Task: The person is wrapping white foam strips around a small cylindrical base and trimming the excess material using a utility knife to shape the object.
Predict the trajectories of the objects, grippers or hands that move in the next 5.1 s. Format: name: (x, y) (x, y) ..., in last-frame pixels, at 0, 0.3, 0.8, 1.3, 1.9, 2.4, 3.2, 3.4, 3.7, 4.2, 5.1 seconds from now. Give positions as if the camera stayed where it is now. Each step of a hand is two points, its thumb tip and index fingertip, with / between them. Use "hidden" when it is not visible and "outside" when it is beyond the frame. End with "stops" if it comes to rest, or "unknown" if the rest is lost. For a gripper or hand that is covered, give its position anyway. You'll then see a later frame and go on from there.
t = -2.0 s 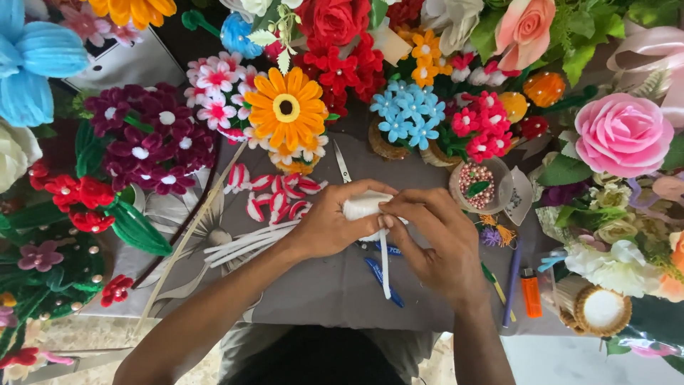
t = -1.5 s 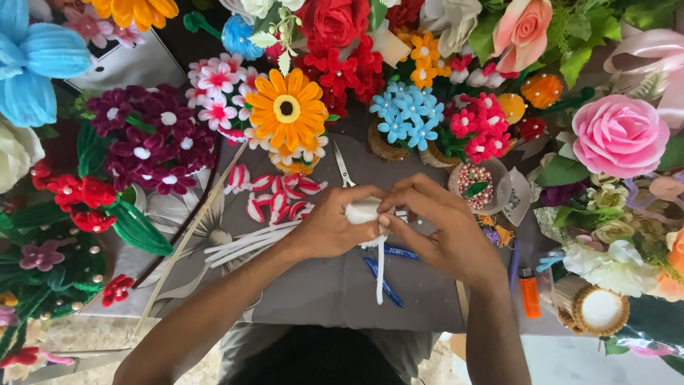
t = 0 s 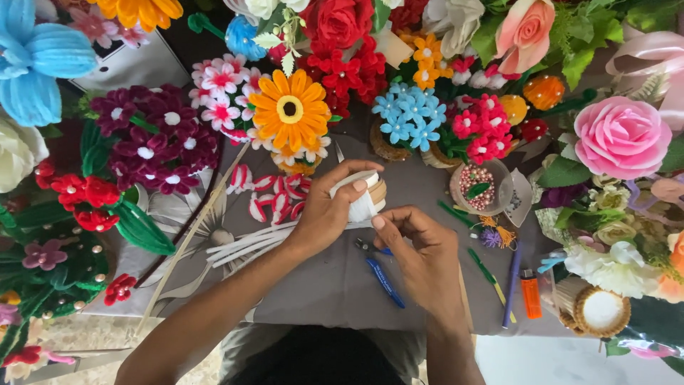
small cylindrical base with white wrapping: (362, 196) (364, 195) (373, 196) (395, 199) (392, 200) (387, 214) (378, 212) (378, 212) (373, 202) (372, 196) (372, 192)
blue-handled cutters: (381, 267) (381, 267) (381, 267) (381, 267) (381, 267) (381, 267) (381, 267) (381, 267) (381, 267) (379, 261) (404, 239)
white fuzzy strip: (370, 207) (369, 207) (379, 222) (405, 217) (403, 216) (398, 226) (394, 224) (394, 223) (415, 214) (416, 203) (416, 200)
left hand: (362, 183)/(382, 170) (359, 183)/(381, 169) (359, 180)/(392, 167) (396, 220)/(399, 192) (392, 213)/(387, 195) (394, 221)/(397, 183) (390, 221)/(391, 186) (390, 221)/(391, 186) (385, 206)/(384, 174) (383, 202)/(380, 173) (381, 200)/(378, 171)
right hand: (376, 222)/(375, 227) (372, 218)/(370, 223) (385, 217)/(385, 215) (412, 216)/(413, 217) (407, 214)/(407, 214) (402, 227)/(403, 230) (400, 223)/(396, 225) (401, 222)/(399, 228) (410, 215)/(415, 200) (380, 291)/(402, 252) (411, 255)/(395, 242)

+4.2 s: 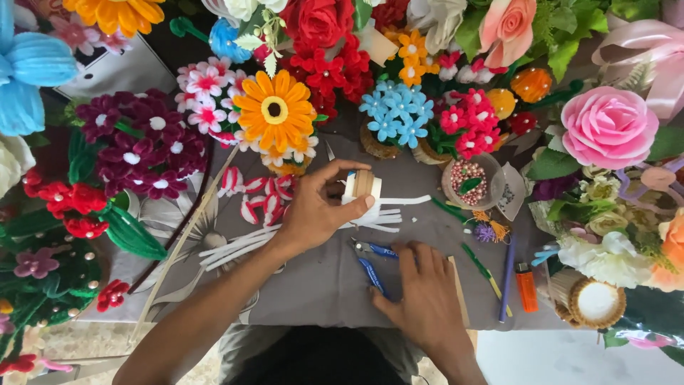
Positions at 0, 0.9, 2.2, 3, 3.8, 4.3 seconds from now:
blue-handled cutters: (373, 260) (394, 236) (365, 266) stops
white fuzzy strip: (405, 200) (404, 197) (382, 219) hidden hidden hidden
left hand: (372, 200)/(369, 172) (371, 199)/(367, 169) (371, 197)/(365, 166) (373, 203)/(366, 165) (383, 214)/(379, 169) (375, 197)/(373, 165)
right hand: (375, 290)/(396, 250) (402, 252)/(386, 240) (360, 287)/(385, 250) (384, 209)/(386, 204) (388, 213)/(385, 216) (383, 206)/(385, 207)

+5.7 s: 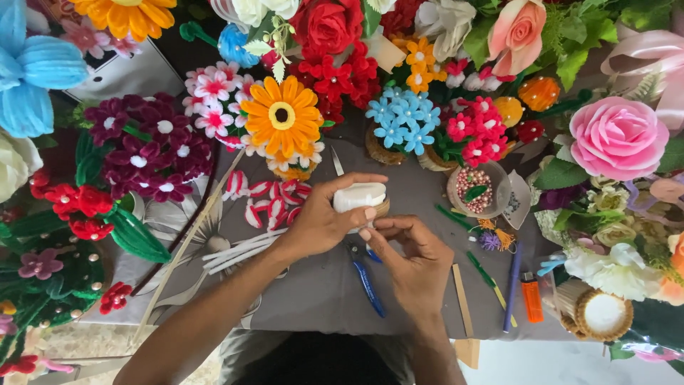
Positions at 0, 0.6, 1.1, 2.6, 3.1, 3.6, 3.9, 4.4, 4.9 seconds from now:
white fuzzy strip: (370, 224) (367, 242) (366, 243) (366, 207) (362, 207) (361, 208) (362, 213) (378, 224) (379, 226)
left hand: (374, 209)/(387, 185) (378, 224)/(385, 190) (378, 225)/(384, 192) (362, 190)/(370, 171) (360, 183)/(369, 166) (356, 184)/(371, 171) (346, 175)/(377, 168) (375, 211)/(381, 177) (374, 225)/(376, 184)
right hand: (365, 235)/(376, 224) (381, 212)/(375, 207) (377, 210)/(372, 205) (373, 221)/(371, 216) (365, 222)/(364, 224) (365, 220)/(363, 224) (365, 217)/(364, 222) (381, 228)/(384, 234) (387, 231)/(384, 235)

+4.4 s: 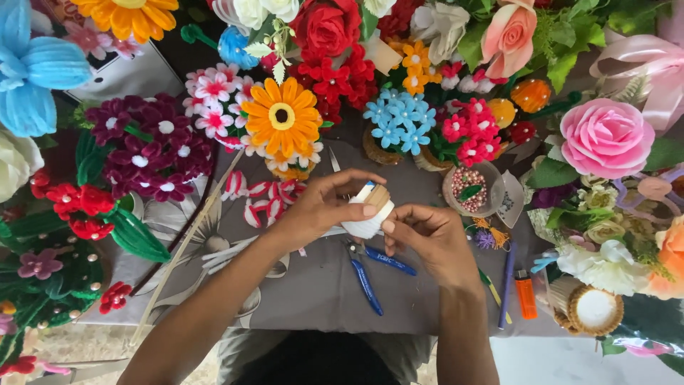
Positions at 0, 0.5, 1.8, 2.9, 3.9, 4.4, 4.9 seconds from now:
blue-handled cutters: (371, 268) (371, 268) (371, 268) (399, 250) (402, 258) (414, 261) (389, 264)
white fuzzy strip: (377, 222) (379, 225) (379, 219) (389, 209) hidden hidden hidden
left hand: (374, 210)/(380, 177) (374, 224)/(375, 183) (371, 218)/(368, 181) (378, 209)/(367, 181) (383, 216)/(372, 186) (382, 213)/(370, 183) (378, 208)/(367, 180)
right hand: (380, 226)/(383, 232) (386, 229)/(383, 233) (388, 223)/(382, 219) (407, 267)/(390, 247) (411, 266)/(386, 266) (405, 273)/(406, 250) (377, 279)/(399, 247)

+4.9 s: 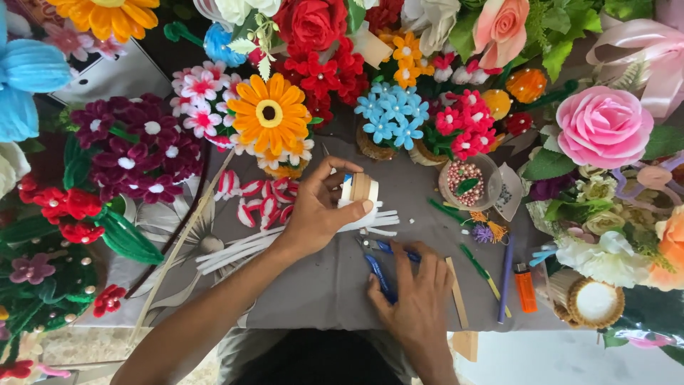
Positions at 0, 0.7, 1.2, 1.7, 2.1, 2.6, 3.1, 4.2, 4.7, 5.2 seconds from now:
small cylindrical base with white wrapping: (358, 197) (361, 199) (364, 203) (352, 189) (348, 189) (349, 187) (345, 186) (343, 187) (349, 197) (350, 204)
blue-handled cutters: (382, 261) (365, 265) stops
white fuzzy strip: hidden hidden hidden hidden hidden (424, 234) (446, 250) (425, 199) (368, 233) (382, 248)
left hand: (371, 205)/(359, 176) (374, 210)/(373, 178) (381, 222)/(378, 180) (368, 201)/(360, 164) (368, 199)/(360, 163) (368, 199)/(357, 158) (361, 193)/(354, 160) (360, 187)/(358, 163) (368, 200)/(372, 176) (343, 177)/(372, 184)
right hand: (373, 276)/(394, 243) (381, 223)/(388, 212) (384, 210)/(379, 211) (356, 235)/(359, 225) (365, 228)/(360, 226) (451, 249)/(449, 241) (362, 228)/(362, 227) (461, 235)/(470, 233) (371, 262)/(376, 256) (378, 225)/(375, 216)

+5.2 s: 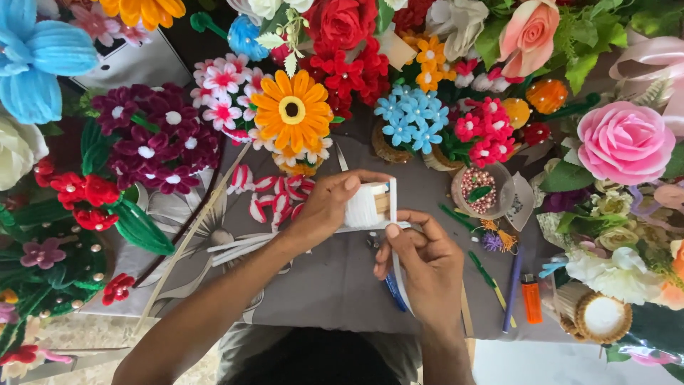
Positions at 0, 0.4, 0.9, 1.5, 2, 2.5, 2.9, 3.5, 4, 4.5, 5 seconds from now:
white fuzzy strip: (397, 251) (392, 245) (392, 207) (384, 209) (397, 257) (390, 267) (384, 274) (380, 274) (377, 275) (374, 275) (372, 277)
left hand: (361, 178)/(388, 186) (370, 191)/(391, 185) (371, 193)/(388, 174) (372, 190)/(384, 169) (378, 204)/(393, 174) (382, 202)/(387, 178) (381, 204)/(385, 180) (381, 202)/(385, 182) (386, 211)/(389, 183) (384, 218)/(389, 185) (385, 219)/(387, 187)
right hand: (394, 228)/(391, 218) (389, 228)/(384, 223) (380, 223)/(389, 216) (377, 218)/(388, 211) (391, 223)/(385, 221) (378, 219)/(371, 228) (376, 222)/(368, 231) (376, 222)/(366, 234) (394, 211)/(398, 201) (380, 202)/(376, 196) (379, 202)/(377, 200)

